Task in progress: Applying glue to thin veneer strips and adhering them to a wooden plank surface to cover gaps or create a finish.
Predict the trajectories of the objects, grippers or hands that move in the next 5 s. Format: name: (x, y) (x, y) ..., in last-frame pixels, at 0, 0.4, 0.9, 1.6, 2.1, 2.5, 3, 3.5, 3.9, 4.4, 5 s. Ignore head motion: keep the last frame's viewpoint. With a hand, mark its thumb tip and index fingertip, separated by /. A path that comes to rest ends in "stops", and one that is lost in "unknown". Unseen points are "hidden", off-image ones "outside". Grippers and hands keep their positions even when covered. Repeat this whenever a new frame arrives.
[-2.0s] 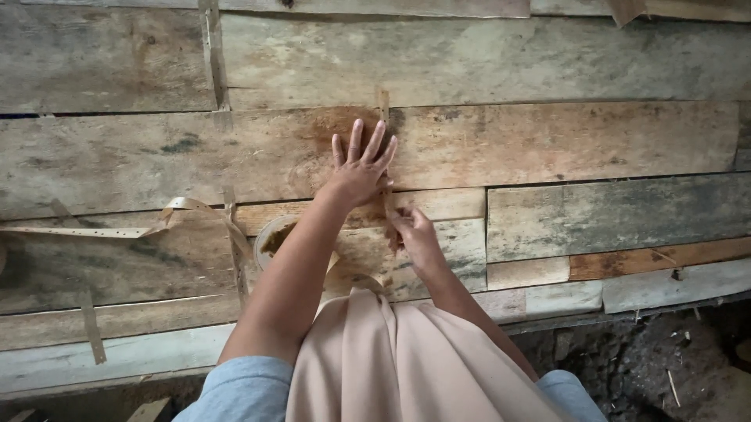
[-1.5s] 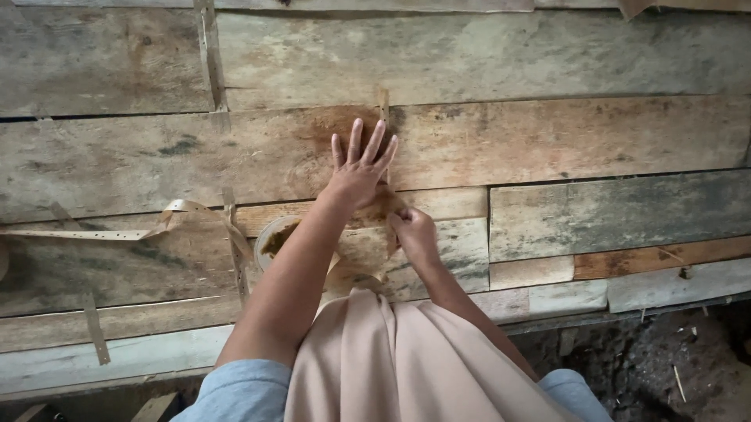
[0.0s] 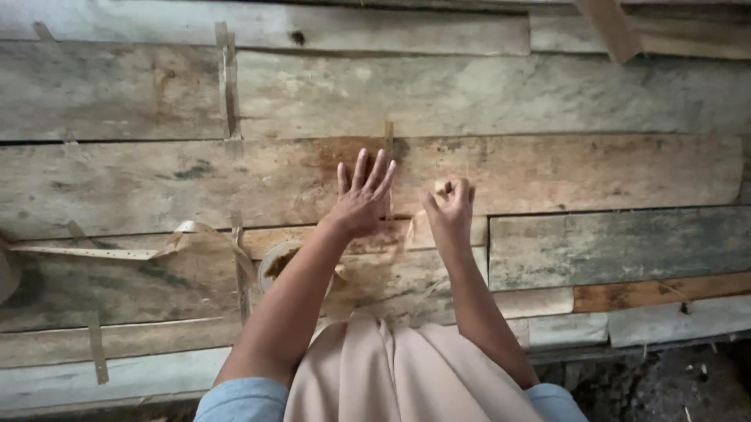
perforated brown paper tape strip: (420, 216) (399, 187) (390, 190) (392, 188) (433, 167) (393, 204) (396, 234) (388, 249) (413, 265) (400, 266) (398, 252)
left hand: (396, 230)/(394, 165) (390, 201)/(390, 163) (385, 198)/(390, 160) (385, 201)/(386, 157) (384, 196)/(387, 159) (386, 195)/(390, 158) (390, 205)/(391, 160) (388, 205)/(390, 160) (396, 175)/(390, 153) (435, 172)/(434, 139) (423, 161)/(423, 125)
right hand: (422, 191)/(445, 190) (389, 155)/(423, 142) (383, 130)/(418, 123) (386, 153)/(420, 131) (449, 159)/(458, 153) (392, 193)/(419, 173) (393, 208)/(414, 189) (382, 233)/(412, 211) (412, 263)/(409, 256) (407, 266)/(394, 263) (401, 245)/(394, 247)

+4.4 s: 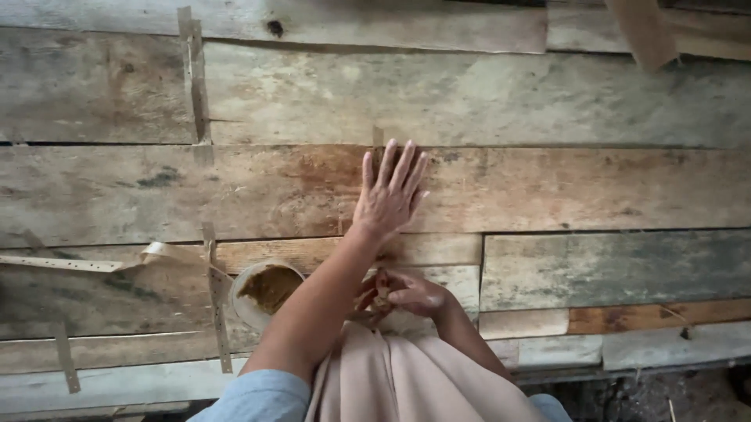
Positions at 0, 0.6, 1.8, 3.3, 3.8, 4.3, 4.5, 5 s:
perforated brown paper tape strip: (381, 295) (378, 284) (387, 235) (391, 227) (403, 249) (379, 252) (377, 255) (378, 248)
left hand: (426, 189)/(426, 154) (413, 178)/(414, 139) (421, 96)/(403, 54) (407, 116)/(404, 69) (379, 180)/(376, 131) (374, 217)/(358, 159) stops
right hand: (388, 297)/(375, 290) (381, 278)/(375, 278) (409, 237)/(399, 223) (415, 220)/(406, 213) (408, 232)/(423, 223) (376, 222)/(404, 208) (377, 232)/(405, 210) (386, 220)/(407, 209)

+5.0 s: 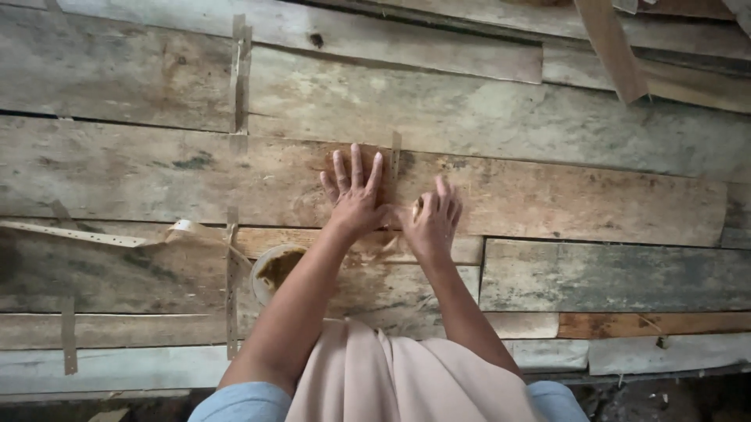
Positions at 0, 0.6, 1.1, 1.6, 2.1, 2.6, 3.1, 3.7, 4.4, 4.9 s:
perforated brown paper tape strip: (391, 239) (386, 235) (389, 230) (391, 231) (428, 292) (454, 269) (428, 236) (474, 206) (321, 131) (296, 124)
left hand: (392, 212)/(380, 156) (396, 210)/(391, 160) (397, 209)/(387, 156) (391, 209)/(384, 157) (411, 247)/(411, 233) (446, 298)/(439, 256) (379, 264)/(387, 257) (467, 219)/(476, 164) (381, 133)/(385, 89) (366, 122)/(356, 83)
right hand: (399, 213)/(421, 204) (393, 216)/(421, 196) (397, 201)/(420, 193) (395, 220)/(426, 202) (476, 279)/(482, 274) (493, 237)/(492, 243) (534, 207)/(519, 213) (520, 231)/(504, 175) (432, 142)/(435, 129) (369, 105)/(384, 77)

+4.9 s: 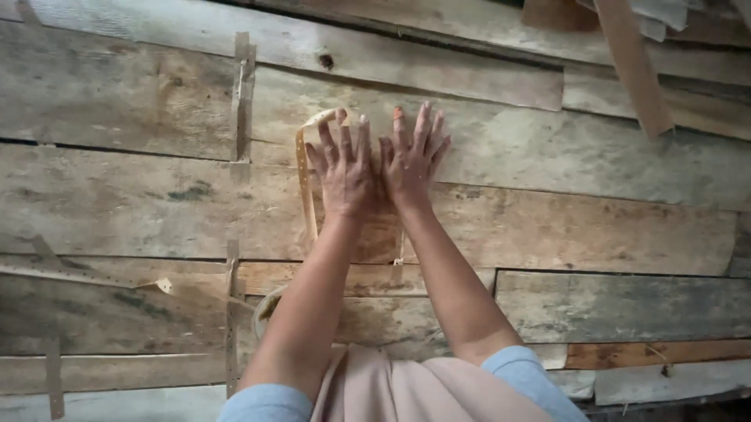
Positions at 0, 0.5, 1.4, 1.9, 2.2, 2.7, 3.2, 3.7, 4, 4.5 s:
perforated brown paper tape strip: (303, 158) (304, 165) (304, 164) (306, 164) (305, 163) (304, 161) (305, 164) (306, 162) (306, 160) (286, 198)
left hand: (378, 156)/(370, 117) (383, 160)/(365, 120) (363, 156)/(363, 119) (362, 162)/(363, 121) (369, 156)/(363, 118) (356, 166)/(361, 115) (363, 162)/(362, 118) (355, 158)/(367, 117) (369, 165)/(364, 120) (372, 195)/(367, 162)
right hand: (381, 136)/(397, 108) (381, 162)/(395, 137) (411, 167)/(427, 143) (415, 111)/(442, 84) (397, 111)/(418, 83) (429, 78)/(458, 46) (401, 94)/(421, 66) (389, 143)/(412, 115) (379, 171)/(396, 143) (396, 199)/(407, 175)

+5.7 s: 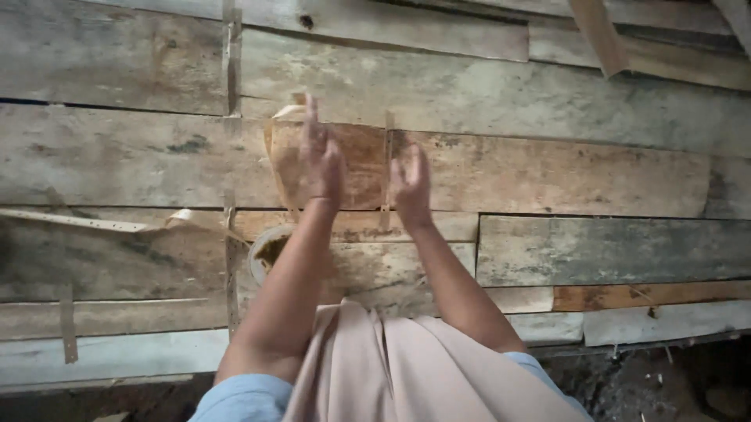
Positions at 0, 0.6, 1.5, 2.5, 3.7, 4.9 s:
perforated brown paper tape strip: (270, 141) (347, 264) (292, 290) (311, 316) (359, 313) (364, 282)
plastic cup with brown glue sponge: (276, 254) (276, 254) (276, 254) (243, 309) (229, 333) (229, 333)
left hand: (335, 134)/(315, 95) (338, 336)/(308, 279) (276, 297)/(251, 260) (260, 349)/(259, 336) (349, 336)/(362, 327) (339, 286)/(349, 251)
right hand: (395, 161)/(405, 140) (379, 259)/(371, 241) (305, 325)/(309, 324) (350, 282)/(352, 287) (380, 296)/(372, 290) (355, 265)/(355, 271)

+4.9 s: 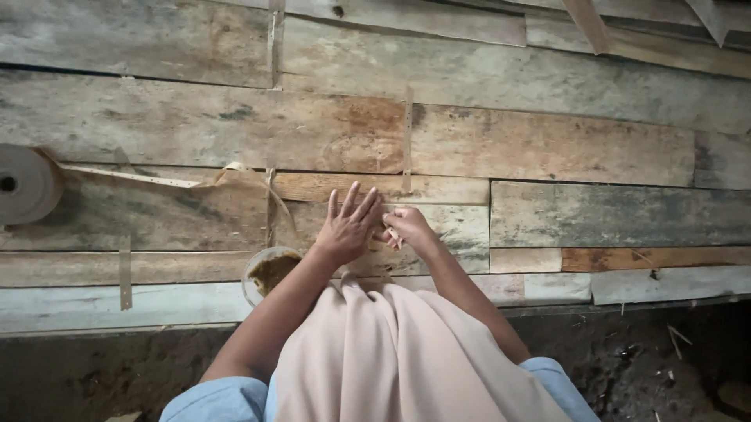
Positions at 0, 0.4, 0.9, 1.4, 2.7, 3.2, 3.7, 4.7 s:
perforated brown paper tape strip: (393, 234) (391, 233) (384, 231) (403, 227) (420, 189) (441, 184) (395, 221) (379, 233)
plastic cup with brown glue sponge: (273, 275) (273, 275) (273, 275) (273, 275) (273, 275) (273, 275) (273, 275) (351, 252)
left hand: (372, 233)/(381, 201) (374, 230)/(382, 203) (374, 232)/(388, 210) (374, 232)/(386, 212) (422, 198)/(431, 147) (420, 216)/(425, 213) (386, 244)/(390, 243) (344, 262)/(344, 273)
right hand: (384, 218)/(384, 225) (385, 220)/(383, 227) (386, 219)/(385, 225) (419, 200)/(418, 207) (439, 180)/(440, 168) (470, 166)/(474, 148) (415, 199)/(424, 183) (405, 227)/(409, 221)

